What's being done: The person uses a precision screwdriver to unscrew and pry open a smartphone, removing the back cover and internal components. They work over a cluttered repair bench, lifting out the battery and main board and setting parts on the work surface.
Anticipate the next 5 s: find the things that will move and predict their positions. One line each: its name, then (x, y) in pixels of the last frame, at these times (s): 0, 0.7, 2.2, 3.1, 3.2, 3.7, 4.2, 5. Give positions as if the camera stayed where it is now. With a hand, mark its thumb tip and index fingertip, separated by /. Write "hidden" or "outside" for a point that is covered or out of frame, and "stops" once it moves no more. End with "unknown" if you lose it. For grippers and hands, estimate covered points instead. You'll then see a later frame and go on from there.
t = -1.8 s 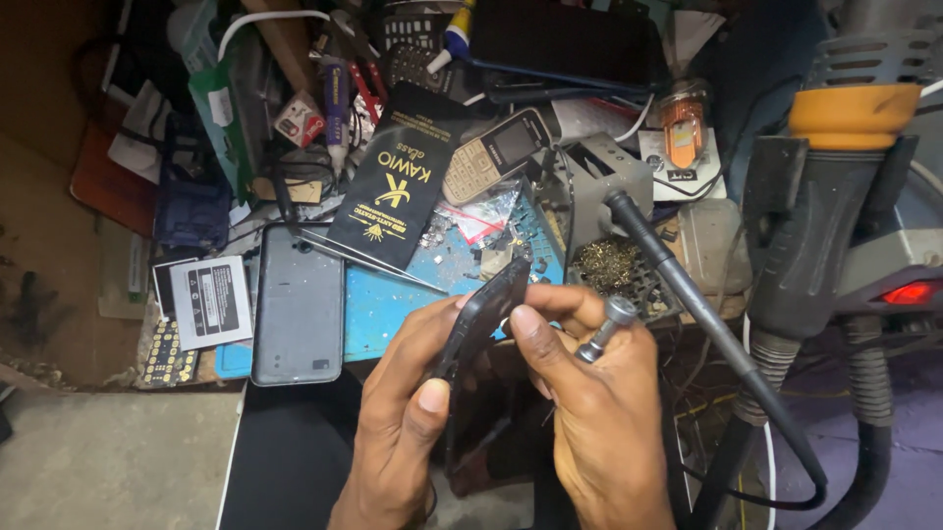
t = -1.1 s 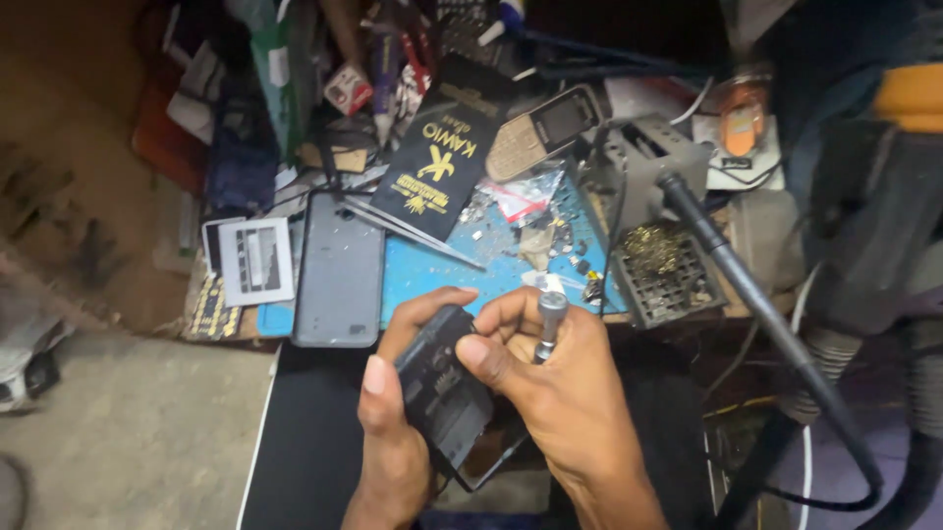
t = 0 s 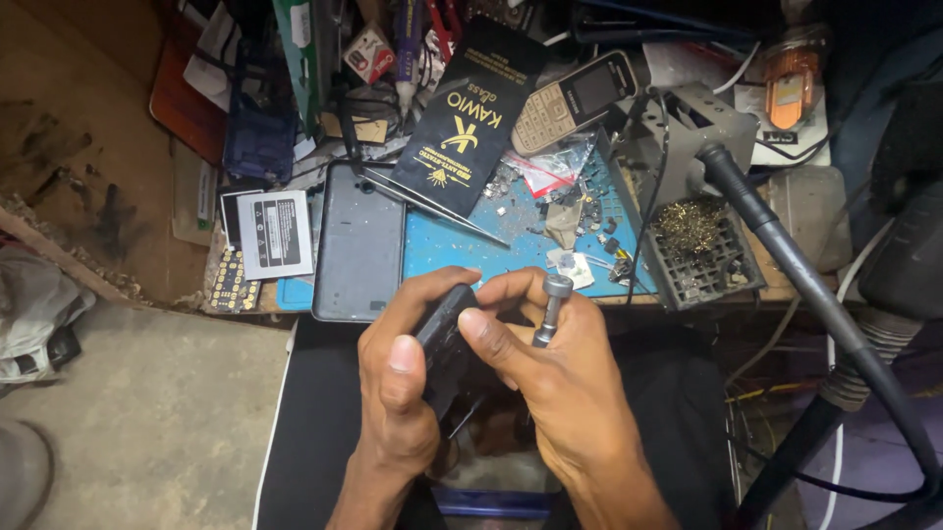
silver precision screwdriver: (550, 315) (548, 313) (584, 313) (542, 364) (528, 364) (505, 405) (503, 386) (523, 355)
left hand: (397, 345)/(463, 281) (403, 351)/(475, 289) (363, 359)/(476, 292) (399, 342)/(475, 279) (375, 312)/(465, 279) (395, 334)/(447, 285) (476, 319)/(408, 255) (476, 304)/(398, 254)
right hand: (466, 321)/(480, 302) (470, 321)/(484, 317) (498, 320)/(509, 300) (457, 394)/(448, 299) (450, 427)/(438, 289) (475, 426)/(438, 293) (465, 368)/(458, 273) (482, 336)/(471, 271)

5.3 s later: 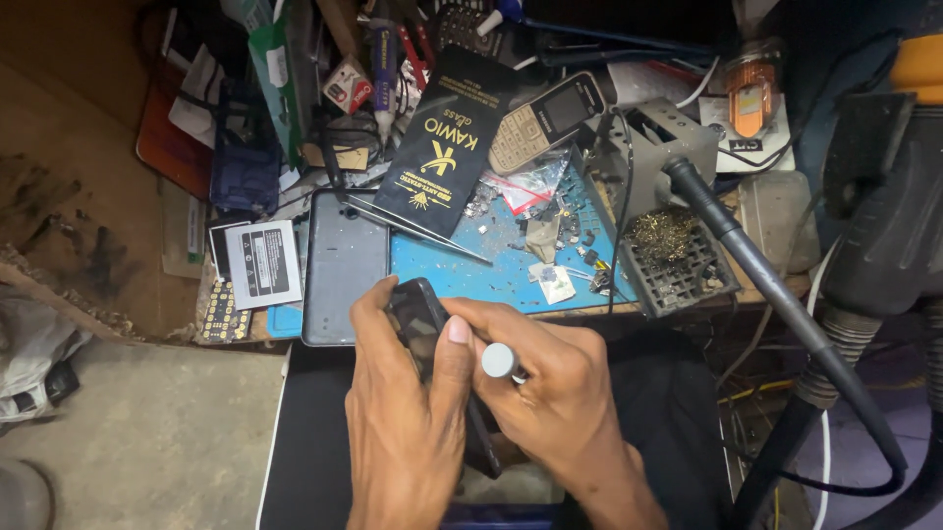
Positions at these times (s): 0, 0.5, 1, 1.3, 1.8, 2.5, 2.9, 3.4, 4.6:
smartphone body with green circuit board: (438, 368) (420, 325) (421, 322) (458, 356) (466, 395) (442, 426) (400, 424) (398, 419) (465, 407)
black plastic phone midframe: (435, 356) (417, 313) (418, 310) (455, 338) (464, 361) (448, 397) (401, 390) (399, 386) (475, 377)
silver precision screwdriver: (505, 364) (493, 370) (492, 370) (530, 373) (593, 359) (642, 335) (607, 334) (587, 345) (595, 291)
left hand: (456, 316)/(395, 282) (442, 315)/(391, 284) (444, 317)/(390, 278) (425, 328)/(444, 247) (400, 333)/(494, 269) (367, 386)/(496, 334) (320, 369)/(448, 312) (331, 372)/(438, 311) (410, 377)/(510, 311)
right hand: (466, 348)/(459, 299) (454, 342)/(449, 295) (452, 333)/(450, 298) (456, 370)/(469, 320) (512, 345)/(498, 331) (637, 349)/(599, 313) (570, 347)/(580, 318) (552, 364)/(562, 325) (588, 307)/(578, 280)

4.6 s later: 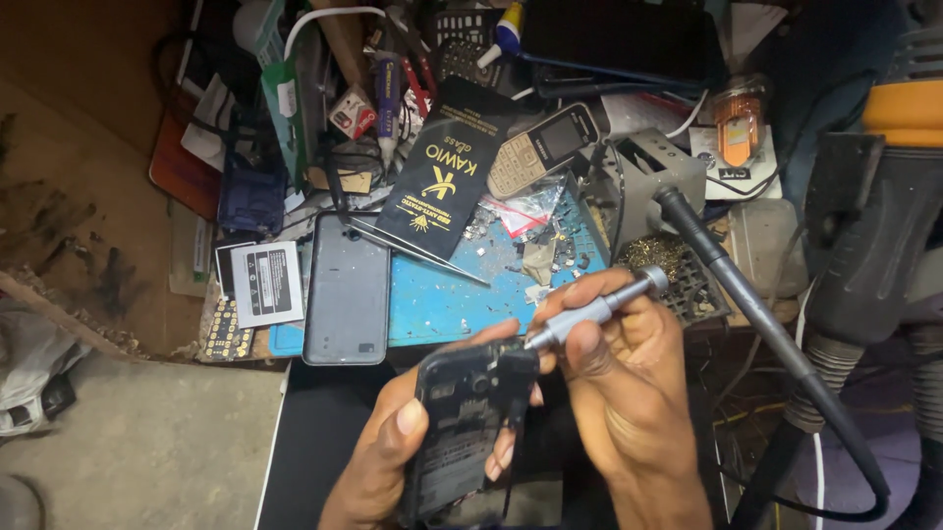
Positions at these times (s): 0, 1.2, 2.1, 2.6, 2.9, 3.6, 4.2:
smartphone body with green circuit board: (461, 427) (383, 338) (411, 343) (384, 330) (382, 328) (391, 331) (401, 336)
black plastic phone midframe: (471, 397) (393, 328) (418, 331) (392, 318) (391, 314) (401, 316) (417, 322)
silver precision screwdriver: (589, 314) (522, 453) (552, 374) (504, 431) (514, 419) (492, 429) (445, 414)
left hand: (408, 397)/(507, 331) (454, 371)/(332, 295) (478, 380)/(364, 311) (442, 357)/(340, 293) (438, 358)/(344, 288) (446, 364)/(356, 288) (436, 348)/(362, 314)
right hand: (583, 329)/(573, 302) (458, 443)/(485, 424) (515, 370)/(537, 359) (444, 421)/(477, 412) (445, 410)/(486, 399) (464, 409)/(461, 415) (434, 424)/(423, 410)

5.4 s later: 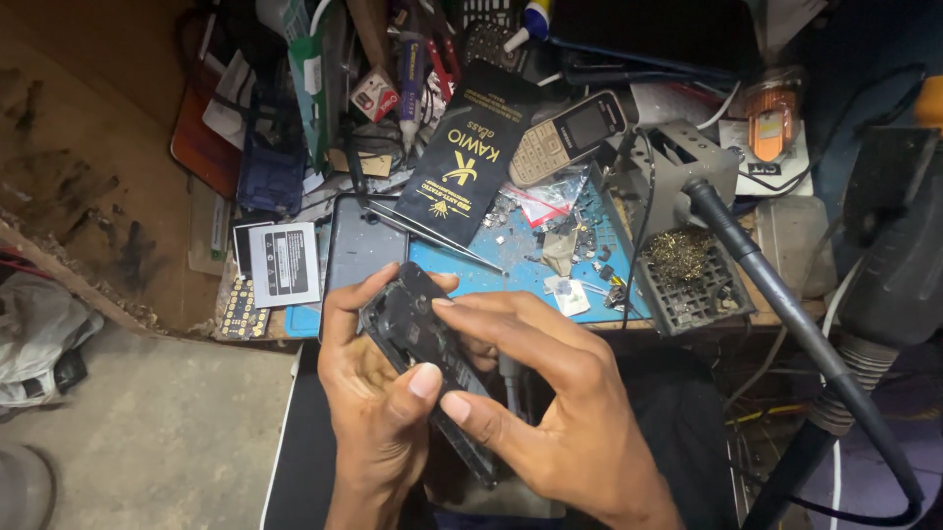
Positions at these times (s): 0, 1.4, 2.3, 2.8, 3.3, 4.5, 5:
smartphone body with green circuit board: (413, 368) (402, 350) (364, 297) (370, 271) (370, 275) (358, 278) (358, 278)
black plastic phone midframe: (439, 361) (526, 292) (545, 284) (545, 291) (526, 319) (522, 362) (480, 379)
silver precision screwdriver: (511, 383) (527, 367) (558, 351) (557, 358) (545, 392) (563, 442) (552, 420)
small rectangular phone speaker: hidden (513, 264) (544, 253) (540, 259) (522, 289) (536, 355) (483, 361)
metal tweezers: (438, 238) (438, 238) (438, 238) (441, 254) (427, 263) stops
left hand: (435, 367)/(394, 271) (339, 301)/(400, 240) (326, 256)/(301, 217) (359, 254)/(312, 205) (370, 262)/(335, 227) (464, 358)/(512, 307) (414, 346)/(474, 294)
right hand: (447, 402)/(447, 309) (586, 278)/(520, 278) (604, 270)/(539, 260) (604, 282)/(542, 273) (580, 306)/(517, 299) (583, 357)/(521, 363) (602, 383)/(553, 358)

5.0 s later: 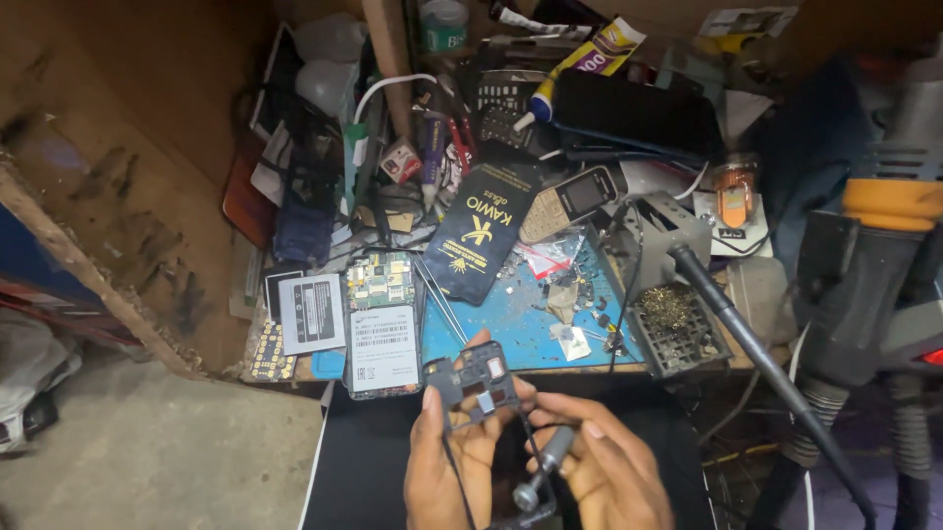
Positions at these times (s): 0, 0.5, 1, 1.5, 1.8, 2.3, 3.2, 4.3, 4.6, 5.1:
black plastic phone midframe: (483, 420) (481, 432) (484, 442) (493, 451) (500, 458) (503, 456) (508, 465) (499, 454) (501, 456) (509, 464)
silver precision screwdriver: (550, 461) (573, 457) (655, 426) (681, 402) (571, 461) (561, 465) (573, 459) (598, 489) (575, 479) (610, 465)
small rectangular phone speaker: (486, 402) (483, 415) (487, 423) (502, 441) (508, 452) (515, 457) (535, 455) (524, 442) (525, 450) (549, 431)
left hand: (422, 387)/(477, 338) (412, 401)/(486, 350) (415, 411)/(502, 389) (437, 414)/(499, 393) (446, 421)/(505, 406) (456, 434)/(507, 415) (460, 421)/(513, 417) (442, 421)/(500, 401) (455, 428)/(502, 405) (470, 421)/(522, 414)
right hand: (596, 424)/(548, 399) (561, 473)/(568, 410) (695, 425)/(624, 405) (737, 403)/(653, 379) (556, 447)/(556, 418) (536, 450)/(543, 426) (555, 435)/(557, 438) (547, 463)/(558, 434) (530, 464)/(538, 435) (559, 442)/(560, 429)

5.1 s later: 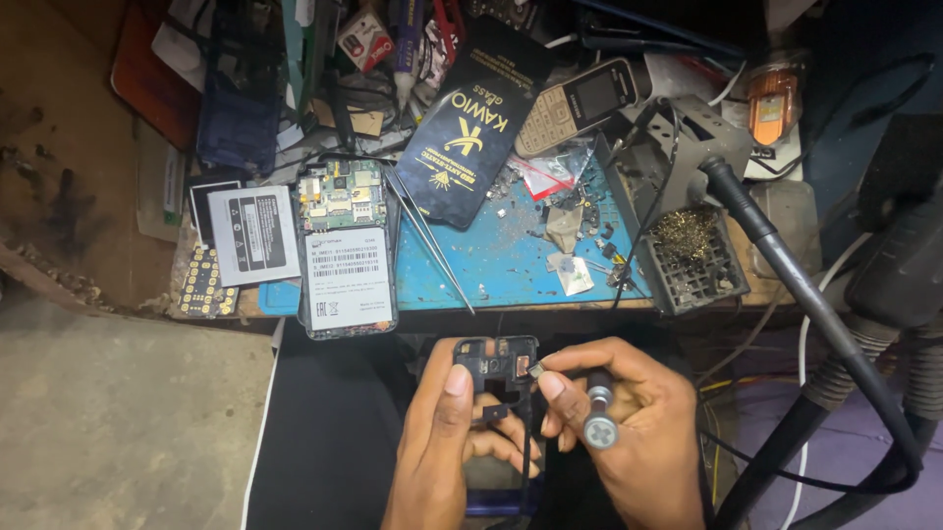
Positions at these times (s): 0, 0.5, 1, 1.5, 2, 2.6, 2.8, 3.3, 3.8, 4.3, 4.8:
silver precision screwdriver: (600, 403) (616, 402) (624, 413) (623, 414) (602, 420) (633, 406) (634, 410) (616, 422) (607, 419) (612, 420) (600, 419)
left hand: (453, 361)/(508, 353) (447, 357)/(508, 359) (458, 360)/(514, 360) (455, 358)/(515, 364) (455, 360)/(512, 362) (462, 360)/(521, 370) (461, 357)/(519, 368) (466, 362)/(522, 372) (469, 362)/(524, 372) (459, 357)/(521, 362) (460, 358)/(522, 364)
right hand: (547, 380)/(547, 367) (563, 374)/(552, 357) (559, 371)/(541, 371) (557, 375)/(552, 350) (542, 388)/(535, 365) (569, 367)/(559, 357) (568, 370)/(557, 354) (555, 374)/(547, 365) (545, 370)/(543, 362) (542, 386)/(541, 355) (539, 388)/(542, 362)

